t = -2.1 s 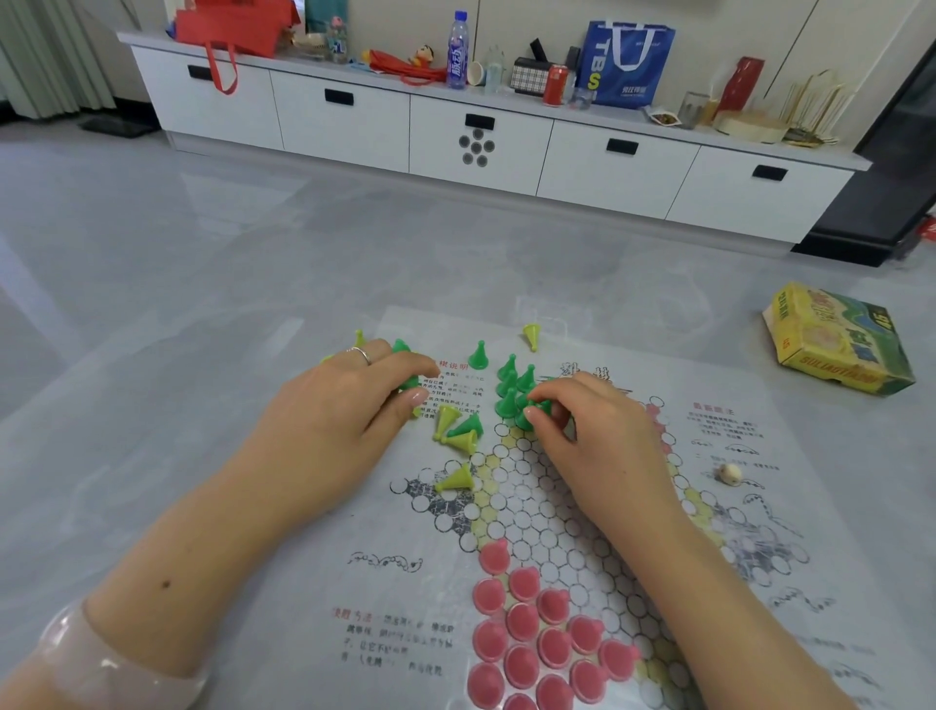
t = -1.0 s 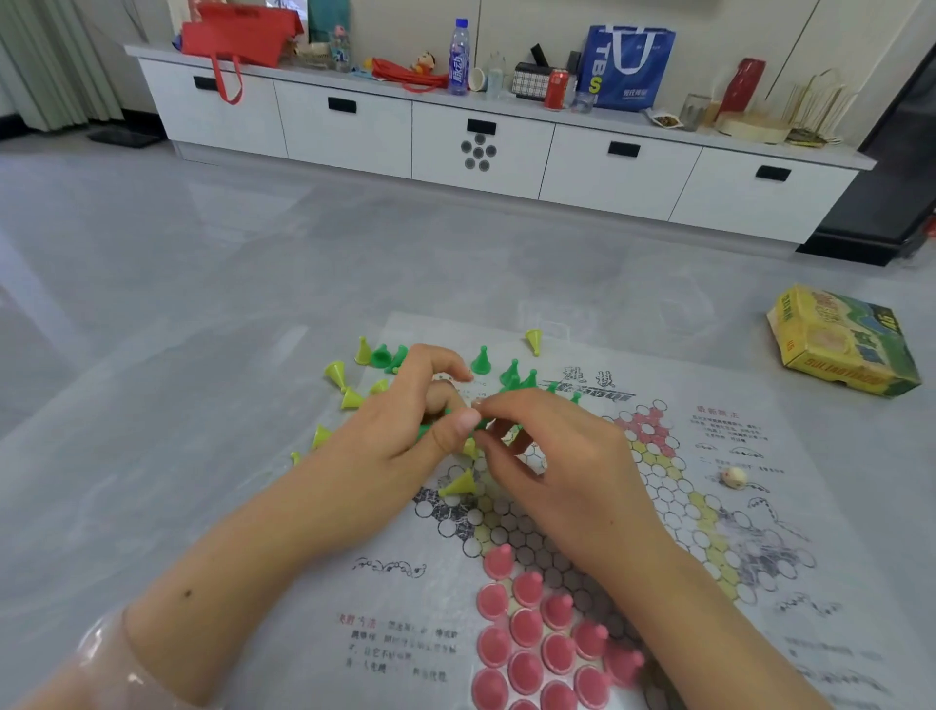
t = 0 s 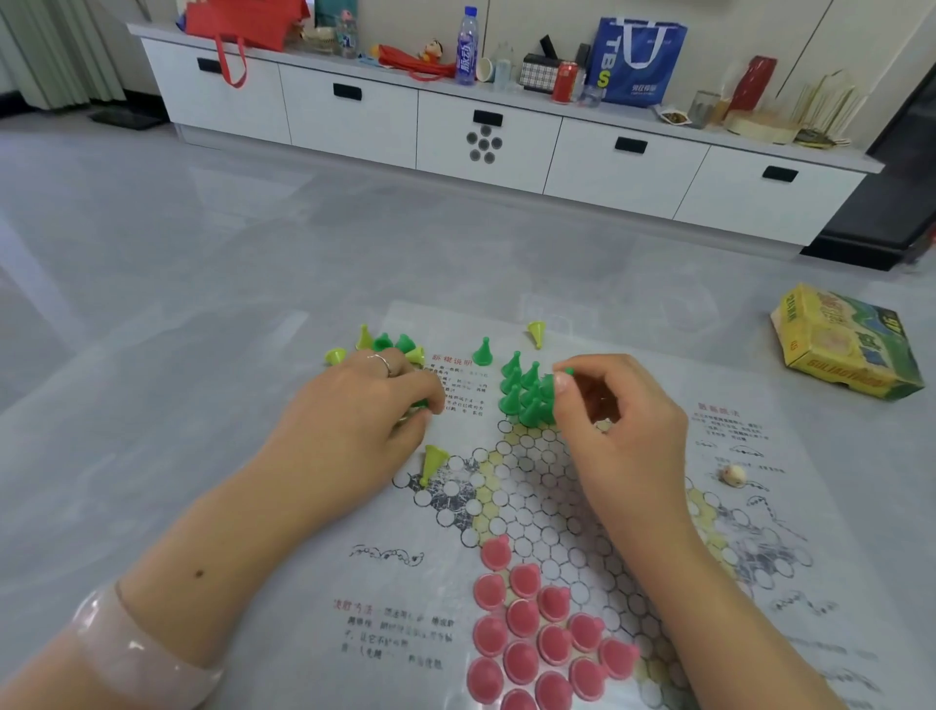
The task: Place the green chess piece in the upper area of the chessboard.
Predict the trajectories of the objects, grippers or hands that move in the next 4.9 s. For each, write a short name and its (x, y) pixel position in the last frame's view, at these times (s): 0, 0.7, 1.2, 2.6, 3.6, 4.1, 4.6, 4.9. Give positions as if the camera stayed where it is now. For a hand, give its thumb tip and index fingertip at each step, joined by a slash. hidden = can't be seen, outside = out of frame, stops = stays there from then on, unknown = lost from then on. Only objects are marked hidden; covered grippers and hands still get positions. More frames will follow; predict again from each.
green cone chess piece: (575, 385) (523, 410) (526, 409) hidden hidden hidden hidden hidden
green cone chess piece: (415, 407) (422, 388) (423, 388) (461, 407) hidden hidden hidden hidden
green cone chess piece: (405, 344) (405, 344) (405, 344) (405, 344) (405, 344) (380, 368) (385, 361) (380, 359)
green cone chess piece: (383, 343) (383, 343) (383, 343) (383, 343) (376, 361) (360, 348) (343, 335) hidden
left hand: (429, 400)/(440, 400) (428, 383)/(441, 371) (430, 378)/(441, 372) (458, 374)/(455, 411) (387, 356)/(392, 314) (381, 355)/(382, 356) (344, 333)/(355, 307) (382, 358)/(420, 326)
right hand: (555, 374)/(547, 372) (510, 414)/(510, 414) (507, 413)/(509, 409) (477, 412)/(473, 388) (538, 374)/(531, 364) (541, 372)/(530, 365) (548, 368)/(535, 363) (547, 365)/(535, 363)

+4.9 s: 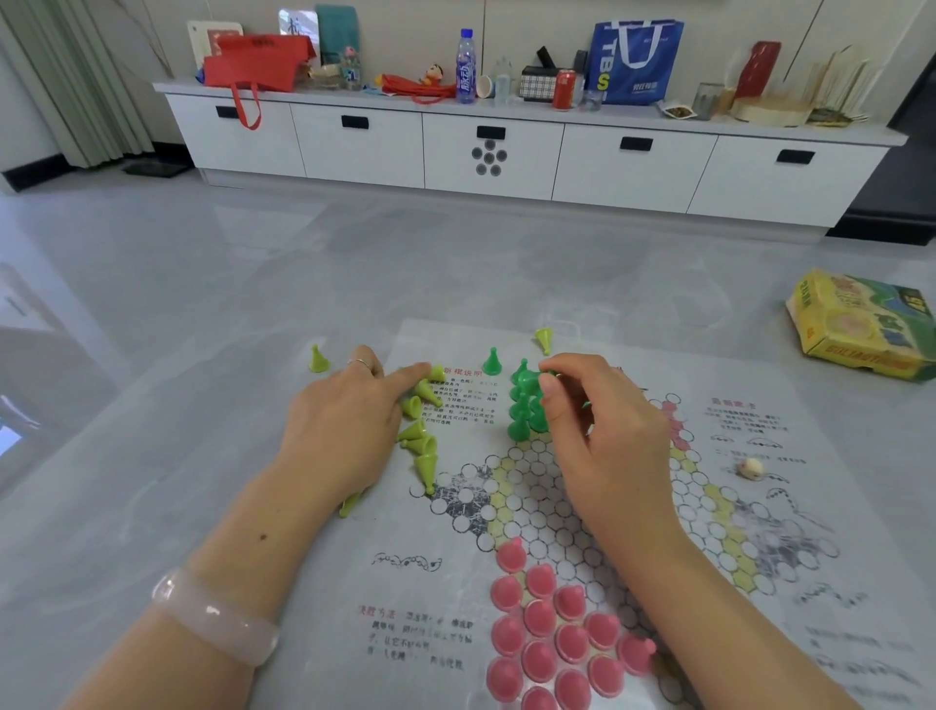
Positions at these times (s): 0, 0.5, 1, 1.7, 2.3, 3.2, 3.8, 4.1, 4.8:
green cone chess piece: hidden (566, 369) (615, 408) (601, 422) (597, 422) (589, 425) (580, 428) stops
green cone chess piece: hidden hidden hidden hidden hidden (478, 435) (604, 398) (600, 419) (606, 417)
green cone chess piece: (392, 376) (384, 374) (381, 352) (388, 356) (389, 358) (452, 404) (441, 393) stops
left hand: (394, 375)/(428, 342) (384, 363)/(388, 360) (393, 343)/(381, 347) (416, 344)/(390, 361) (408, 348)/(389, 359) (484, 388)/(488, 420) (464, 381)/(458, 414) (463, 389)/(450, 418) (462, 395)/(453, 418)
right hand: (548, 371)/(537, 369) (582, 358)/(571, 354) (618, 385)/(615, 394) (604, 397)/(603, 407) (597, 404)/(599, 401) (483, 421)/(481, 414) (615, 378)/(608, 382) (594, 396)/(589, 407) (589, 400)/(581, 411)

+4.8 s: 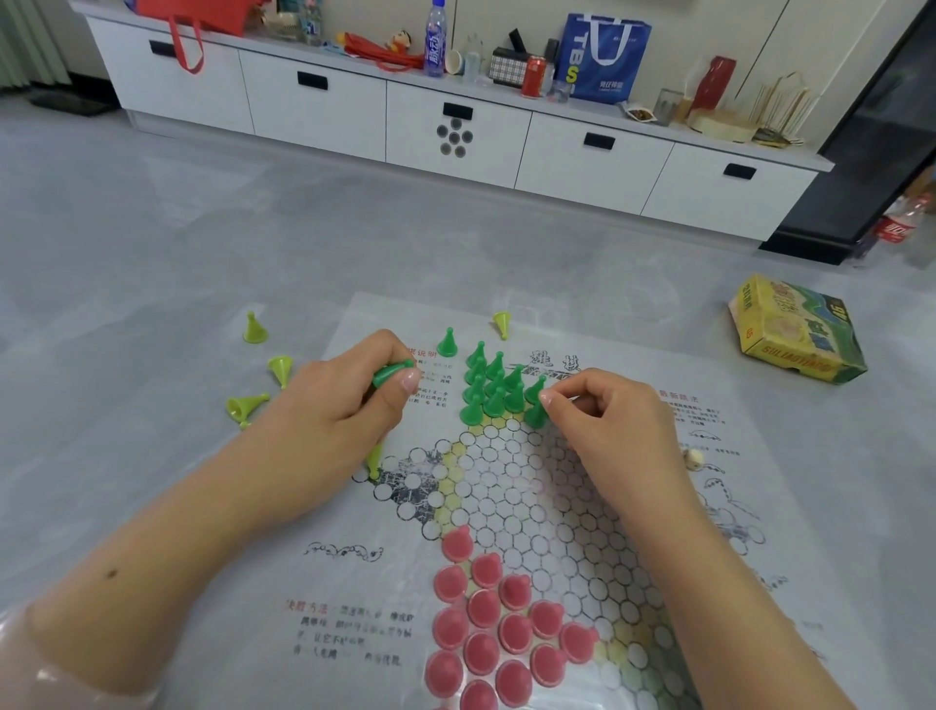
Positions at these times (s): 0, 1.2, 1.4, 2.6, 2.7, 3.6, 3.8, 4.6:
green cone chess piece: (392, 373) (390, 371) (390, 372) (402, 387) (402, 387) (464, 383) (531, 379) (537, 403)
green cone chess piece: hidden hidden hidden hidden hidden (400, 445) (378, 373) (379, 355)
left hand: (415, 373)/(403, 398) (418, 365)/(403, 394) (413, 373)/(405, 395) (429, 388)/(419, 391) (431, 393)/(424, 386) (463, 416)/(461, 388) (380, 405)/(407, 368) (371, 375)/(406, 354)
right hand: (545, 387)/(536, 397) (543, 385)/(535, 392) (544, 388)/(535, 393) (496, 391)/(489, 380) (465, 405)/(452, 390) (481, 382)/(471, 375) (545, 361)/(539, 370) (522, 399)/(519, 406)

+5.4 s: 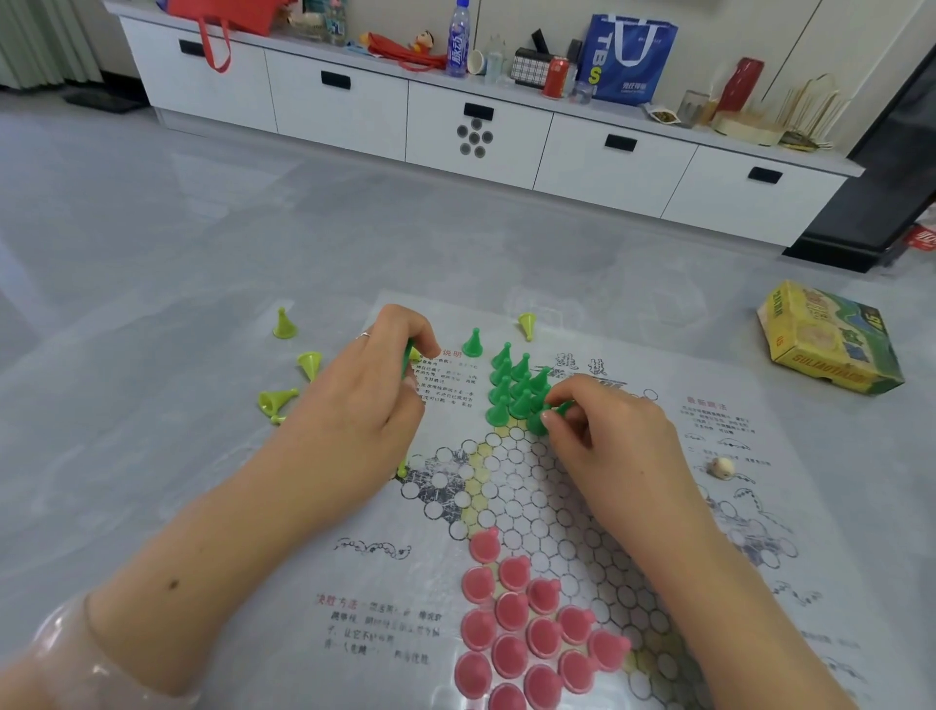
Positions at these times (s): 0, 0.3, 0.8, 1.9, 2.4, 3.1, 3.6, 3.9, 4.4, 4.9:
green cone chess piece: (407, 356) (407, 358) (406, 352) (342, 331) (374, 324) (423, 361) (421, 357) (421, 355) (496, 410) (494, 434)
green cone chess piece: (472, 344) (472, 344) (472, 344) (473, 348) (558, 304) (524, 423) stops
left hand: (403, 378)/(436, 354) (403, 379)/(436, 356) (402, 373)/(438, 353) (355, 323)/(365, 290) (380, 317)/(403, 301) (425, 350)/(432, 349) (421, 348)/(432, 346) (418, 345)/(432, 340) (483, 397)/(494, 388) (472, 430)/(474, 425)
right hand: (543, 405)/(539, 401) (544, 401)/(542, 401) (555, 387)/(547, 393) (487, 318)/(484, 322) (567, 290)/(570, 293) (533, 406)/(515, 398) (521, 404)/(513, 400) (518, 412)/(511, 407) (604, 366)/(578, 362) (614, 369)/(588, 365)

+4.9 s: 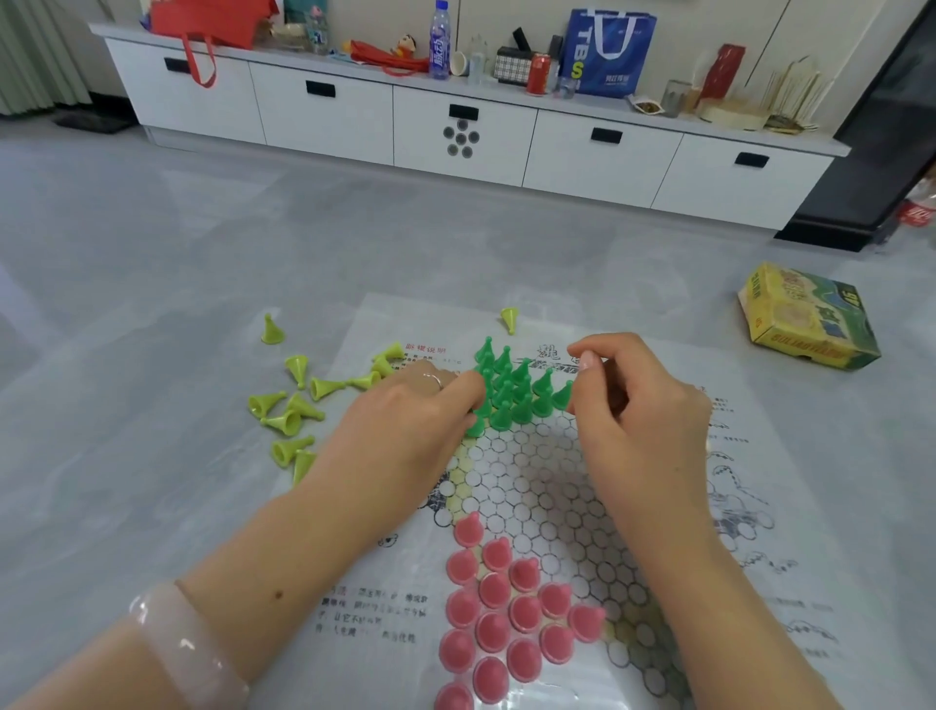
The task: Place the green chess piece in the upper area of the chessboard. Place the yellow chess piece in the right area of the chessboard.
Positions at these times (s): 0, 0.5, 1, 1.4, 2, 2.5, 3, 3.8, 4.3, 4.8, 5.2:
yellow cone chess piece: hidden hidden hidden hidden hidden (280, 427) (288, 495) outside (786, 521) (781, 515) (776, 517)
yellow cone chess piece: hidden hidden hidden hidden hidden hidden hidden (539, 572) (553, 593) (551, 593) (565, 596)
left hand: (456, 422)/(455, 417) (432, 446)/(461, 431) (424, 447)/(470, 411) (455, 375)/(457, 367) (86, 415)/(104, 390) (73, 404)/(74, 376) (356, 432)/(404, 448) (573, 507)/(599, 499) (623, 661)/(551, 501) (611, 584)/(558, 538) (620, 590)/(573, 548)
right hand: (583, 355)/(560, 353) (583, 356)/(558, 353) (581, 359)/(553, 357) (572, 345)/(544, 341) (284, 460)/(318, 364) (296, 403)/(280, 407) (324, 460)/(273, 461) (931, 489)/(912, 457) (787, 507)/(758, 490) (777, 507)/(772, 500) (776, 512)/(768, 503)

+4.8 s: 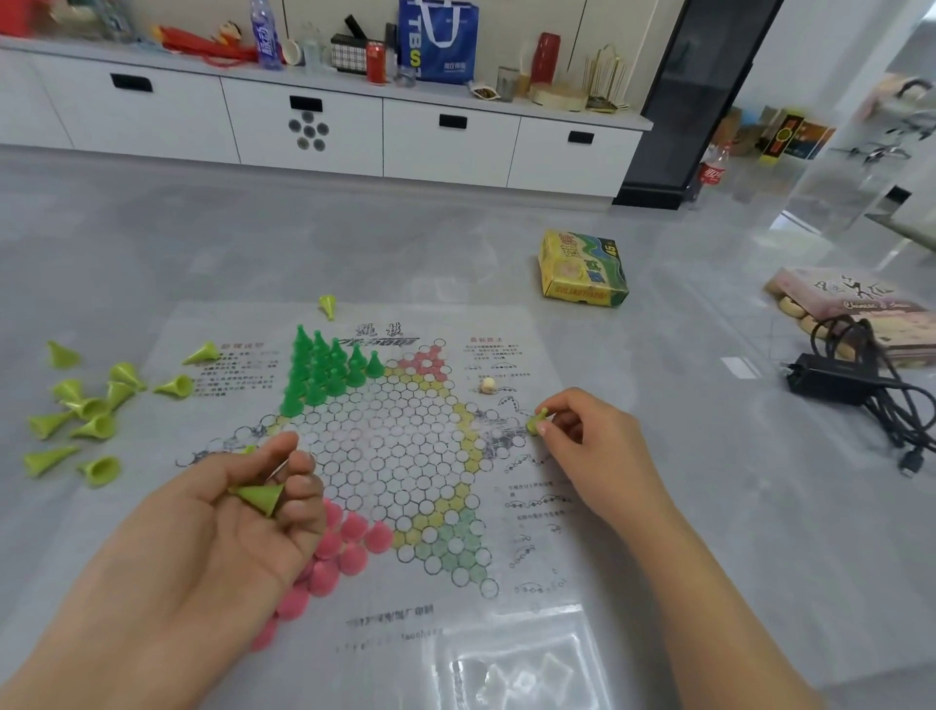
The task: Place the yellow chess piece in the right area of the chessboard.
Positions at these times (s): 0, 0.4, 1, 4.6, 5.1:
yellow cone chess piece: (537, 422) (535, 424) (514, 429) hidden hidden
yellow cone chess piece: (260, 498) (268, 496) (319, 489) hidden hidden
left hand: (275, 473)/(295, 465) (275, 474)/(305, 468) (327, 423)/(394, 426) unknown
right hand: (537, 417)/(534, 413) (538, 421)/(532, 416) (297, 516)/(297, 489) unknown

